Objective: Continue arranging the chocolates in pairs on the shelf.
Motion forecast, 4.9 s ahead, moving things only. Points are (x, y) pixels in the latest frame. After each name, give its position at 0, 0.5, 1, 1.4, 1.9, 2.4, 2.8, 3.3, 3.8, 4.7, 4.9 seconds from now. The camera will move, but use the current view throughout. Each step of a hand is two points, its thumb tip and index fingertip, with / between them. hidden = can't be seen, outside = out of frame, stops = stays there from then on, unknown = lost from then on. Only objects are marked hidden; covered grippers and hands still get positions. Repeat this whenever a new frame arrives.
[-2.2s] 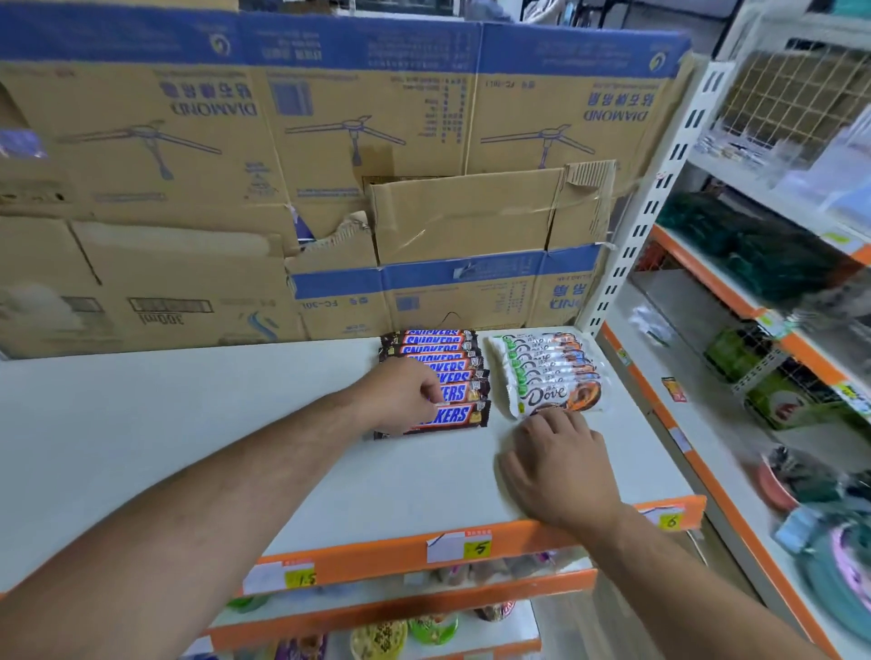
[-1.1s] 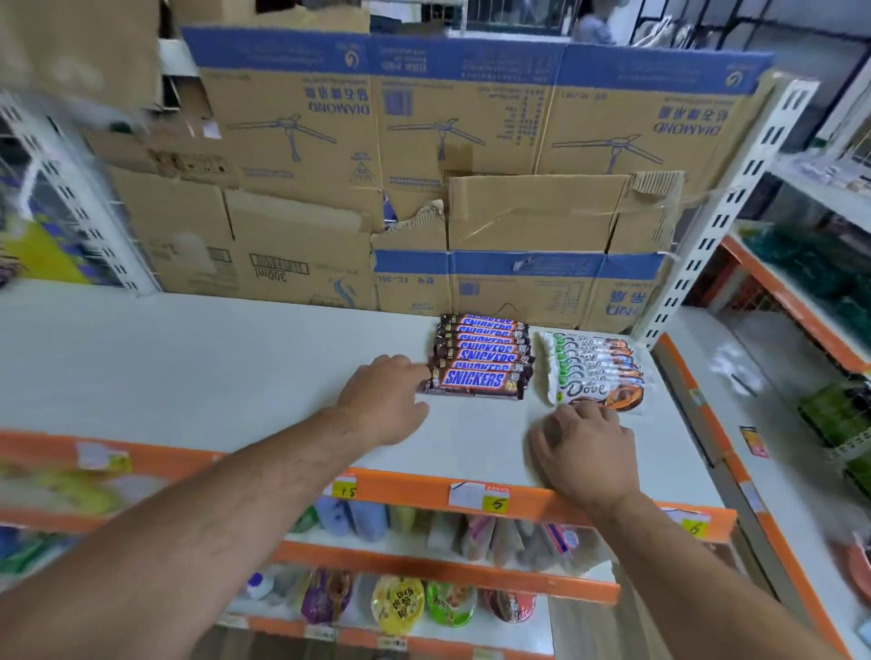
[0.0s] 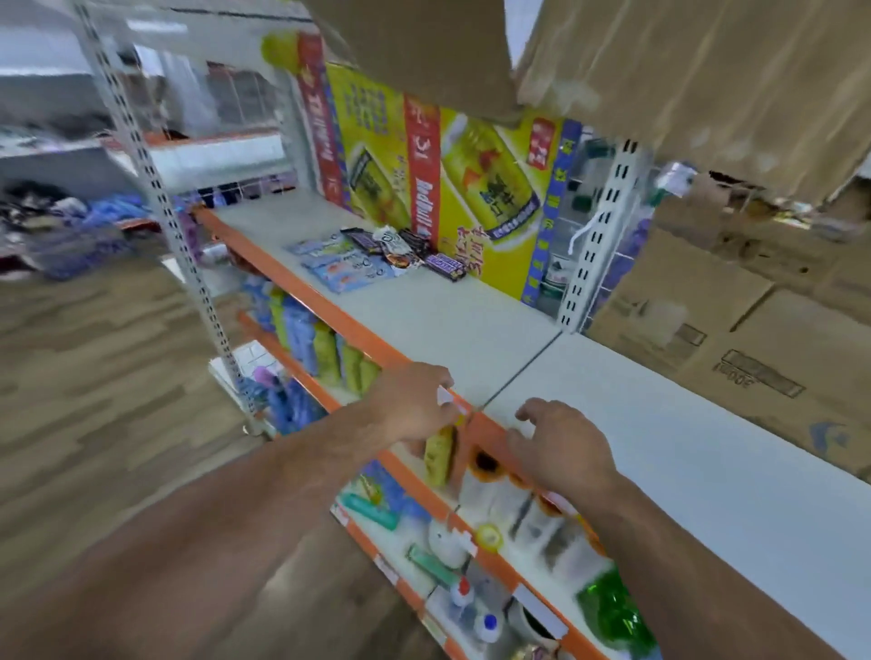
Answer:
long Snickers bar: (363, 241) (363, 241) (363, 241) (367, 241) (382, 235) (430, 270) (512, 374) (748, 570) outside outside outside
white and brown Dove bar: (395, 246) (395, 246) (395, 246) (393, 243) (408, 248) (424, 309) (501, 429) (730, 656) outside outside outside
left hand: (455, 402)/(450, 383) (352, 308)/(352, 296) (342, 252)/(347, 248) (353, 239)/(371, 233) (380, 234)/(383, 227) (424, 271)/(429, 264) (495, 365)/(510, 364) (715, 533)/(743, 551) outside outside outside
right hand: (505, 424)/(517, 408) (401, 317)/(409, 312) (388, 258)/(401, 255) (393, 257)/(405, 250) (408, 261)/(409, 261) (431, 318)/(430, 317) (513, 446)/(513, 448) outside outside outside outside

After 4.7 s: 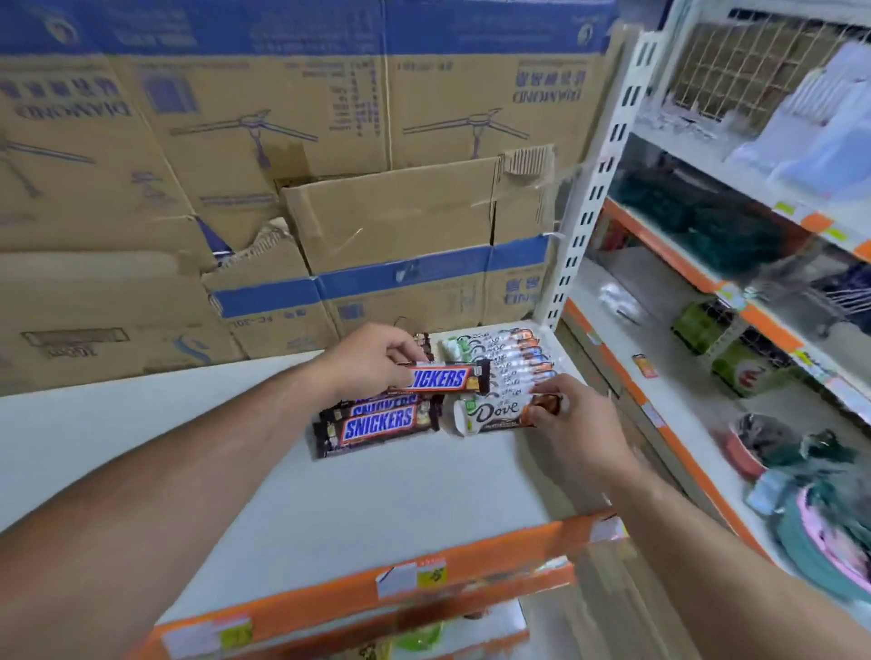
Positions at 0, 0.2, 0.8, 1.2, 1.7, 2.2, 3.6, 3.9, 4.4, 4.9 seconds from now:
long Snickers bar: (433, 378) (431, 402) (398, 431) (385, 439) stops
left hand: (413, 379)/(426, 367) (407, 404)/(420, 389) (379, 431)/(389, 417) (374, 437)/(378, 410) (373, 433)/(384, 416) (296, 489)/(276, 449) outside outside outside outside
right hand: (530, 409)/(534, 393) (535, 406)/(542, 389) (545, 408)/(567, 376) (460, 481)/(475, 474) (458, 479)/(469, 469) (454, 484)/(466, 481) outside outside outside outside

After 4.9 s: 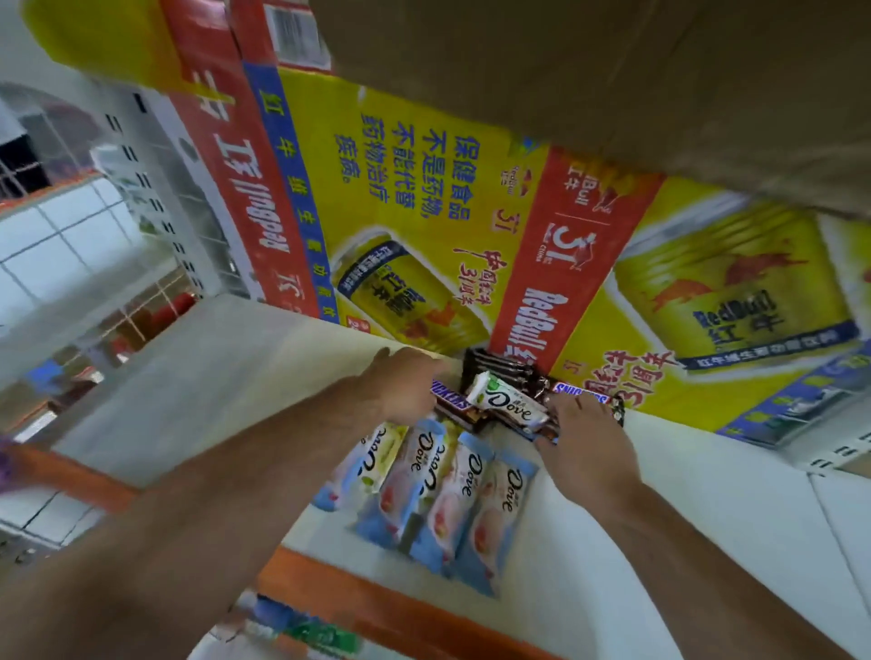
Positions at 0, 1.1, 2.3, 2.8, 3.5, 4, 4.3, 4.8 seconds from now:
long Snickers bar: (449, 397) (715, 502) outside outside outside outside outside outside
white and blue Dove bar: (514, 406) (776, 607) outside outside outside outside outside outside
left hand: (431, 395)/(446, 374) (695, 507)/(709, 493) outside outside outside outside outside outside
right hand: (533, 433)/(551, 403) (819, 642)/(815, 639) outside outside outside outside outside outside

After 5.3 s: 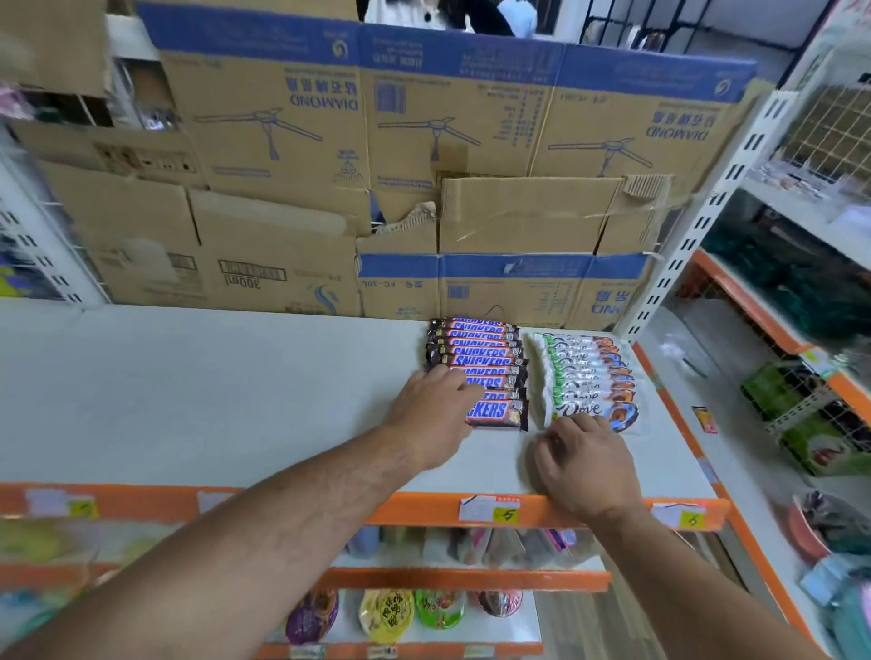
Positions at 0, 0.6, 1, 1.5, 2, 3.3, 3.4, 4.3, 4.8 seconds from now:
medium Snickers bar: hidden hidden outside outside outside outside outside (345, 451) (526, 394)
white and brown Dove bar: hidden outside outside outside outside outside outside (332, 521) (516, 466)
left hand: (477, 419)/(482, 386) (326, 447)/(312, 414) (51, 455)/(60, 420) outside outside outside outside (337, 452)/(352, 441) (518, 400)/(531, 388)
right hand: (546, 445)/(557, 455) (431, 465)/(450, 470) (111, 465)/(166, 437) outside outside outside outside (351, 556)/(348, 566) (545, 488)/(547, 487)

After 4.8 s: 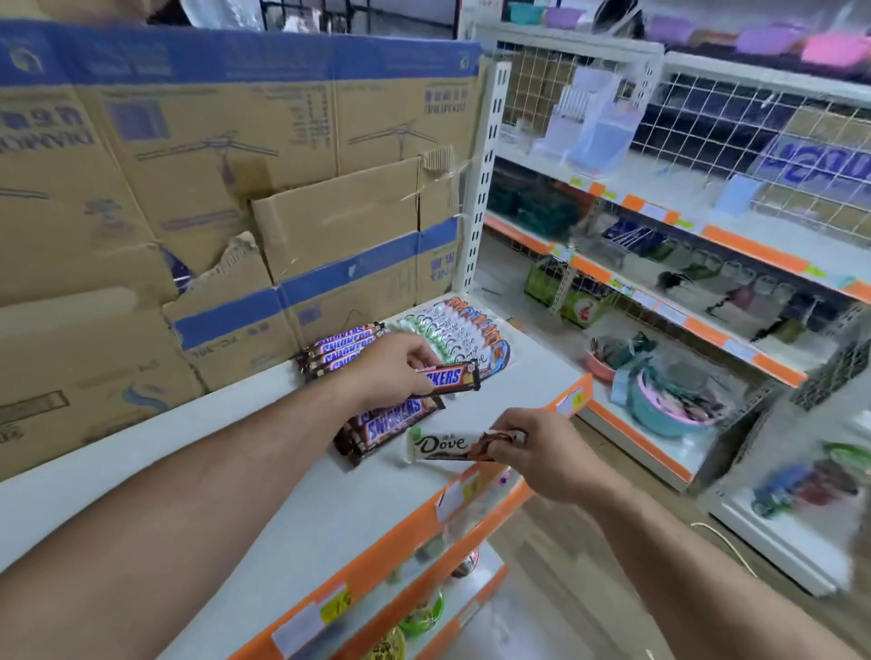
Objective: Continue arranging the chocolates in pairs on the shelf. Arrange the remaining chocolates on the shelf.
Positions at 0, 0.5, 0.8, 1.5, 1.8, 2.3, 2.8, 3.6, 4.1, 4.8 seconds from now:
medium Snickers bar: (438, 378) (442, 347) (428, 369) (355, 421) (242, 440) (213, 415) (210, 408) stops
white and brown Dove bar: (460, 444) (489, 376) stops
left hand: (431, 387)/(437, 371) (440, 356)/(439, 339) (429, 379)/(424, 361) (354, 432)/(348, 416) (233, 455)/(235, 437) (209, 427)/(207, 402) (215, 425)/(203, 409) (25, 641)/outside outside unknown
right hand: (493, 446)/(493, 445) (516, 363)/(514, 357) (512, 356)/(507, 344) (446, 453)/(448, 447) (315, 517)/(311, 509) (254, 556)/(245, 509) (256, 556)/(248, 507) (224, 583)/(227, 566) outside unknown

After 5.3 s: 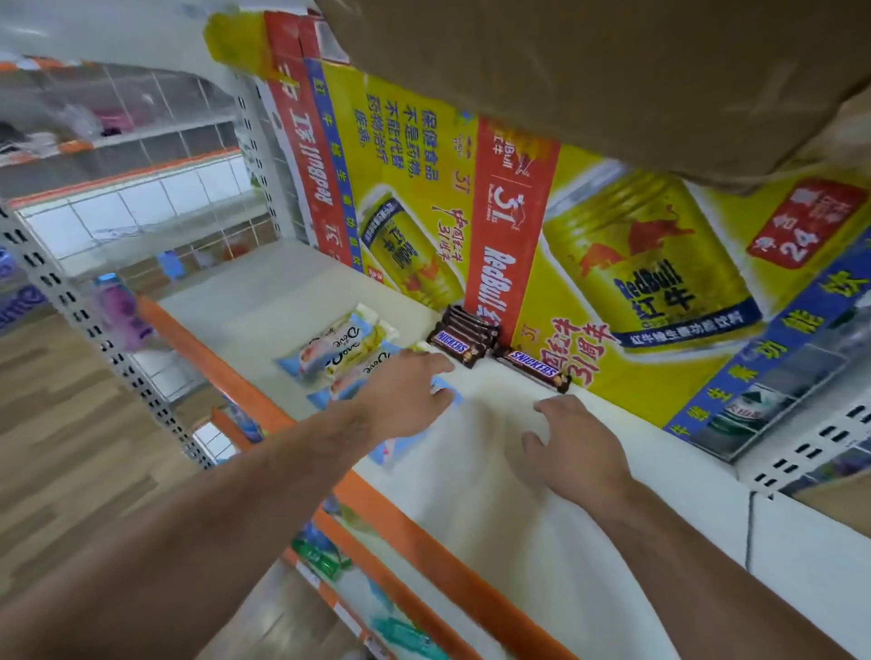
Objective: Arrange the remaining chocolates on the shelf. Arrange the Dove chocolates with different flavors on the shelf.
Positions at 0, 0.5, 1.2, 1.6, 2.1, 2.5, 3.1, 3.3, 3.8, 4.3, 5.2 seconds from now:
small Snickers bar: (455, 346) (448, 350) (532, 397) (654, 533) outside outside outside outside outside outside outside
medium Snickers bar: (533, 367) (525, 367) (555, 489) outside outside outside outside outside outside outside outside
left hand: (448, 385)/(451, 362) (444, 345)/(461, 329) (528, 400)/(533, 390) (629, 528)/(660, 521) outside outside outside outside outside outside outside
right hand: (526, 427)/(535, 397) (516, 394)/(545, 371) (565, 512)/(573, 513) outside outside outside outside outside outside outside outside

